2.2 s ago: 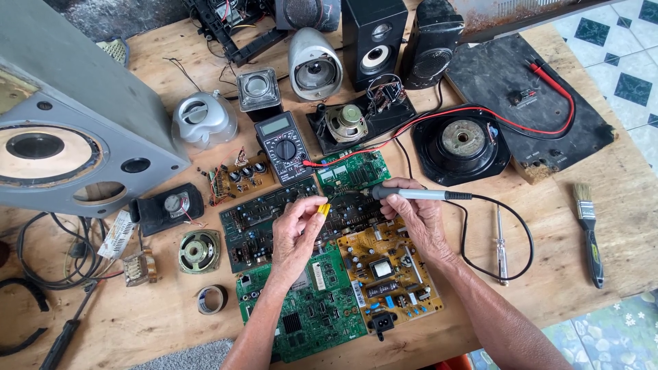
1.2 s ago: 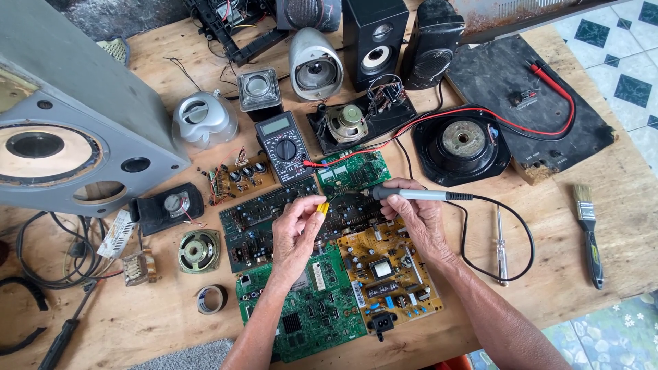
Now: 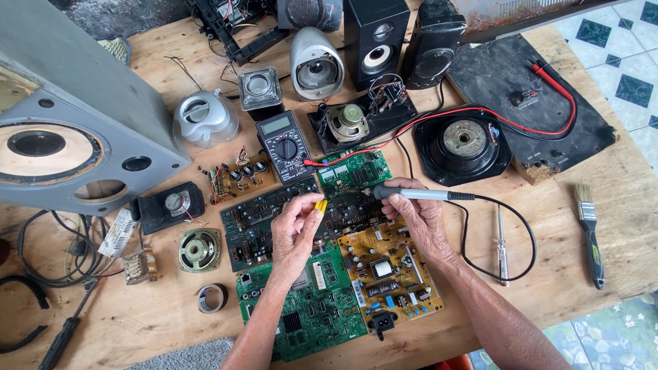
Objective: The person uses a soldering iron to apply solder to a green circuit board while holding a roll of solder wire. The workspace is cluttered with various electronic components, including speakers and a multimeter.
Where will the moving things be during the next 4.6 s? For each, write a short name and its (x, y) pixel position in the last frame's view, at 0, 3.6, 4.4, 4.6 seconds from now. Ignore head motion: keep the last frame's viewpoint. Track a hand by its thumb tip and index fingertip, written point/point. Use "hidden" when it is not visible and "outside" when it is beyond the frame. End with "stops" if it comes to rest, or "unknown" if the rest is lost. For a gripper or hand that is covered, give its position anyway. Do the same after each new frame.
grey soldering iron: (411, 193) hidden (425, 213) (425, 211)
yellow solder wire spool: (320, 207) (342, 255) (353, 252) (349, 249)
left hand: (319, 210)/(322, 196) (346, 255)/(352, 235) (349, 260)/(353, 234) (343, 252)/(351, 240)

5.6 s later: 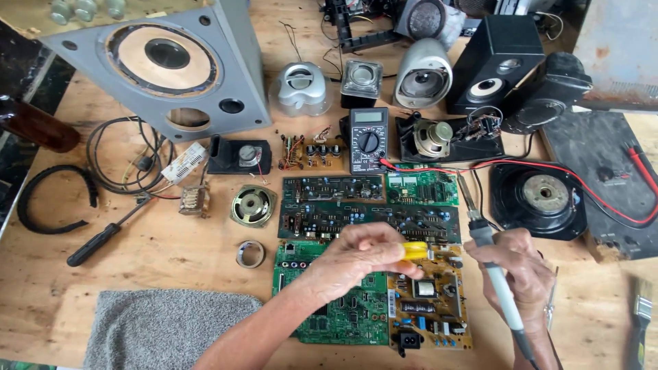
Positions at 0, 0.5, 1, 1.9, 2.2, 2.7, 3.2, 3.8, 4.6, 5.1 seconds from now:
grey soldering iron: (491, 264) (519, 215) (507, 215) (495, 220) (491, 220) (492, 220) (492, 221) (480, 237) (490, 233) (489, 235)
yellow solder wire spool: (411, 251) (357, 211) (391, 222) stops
left hand: (401, 253)/(406, 253) (361, 219)/(359, 215) (401, 234)/(390, 230) stops
right hand: (480, 245)/(478, 252) (501, 212)/(496, 205) (483, 206)/(476, 199) (461, 210)/(465, 205) (457, 212)/(462, 206) (458, 212)/(463, 205) (457, 212)/(463, 206) (449, 218)/(453, 214) (465, 207)/(461, 217) (463, 209)/(459, 216)

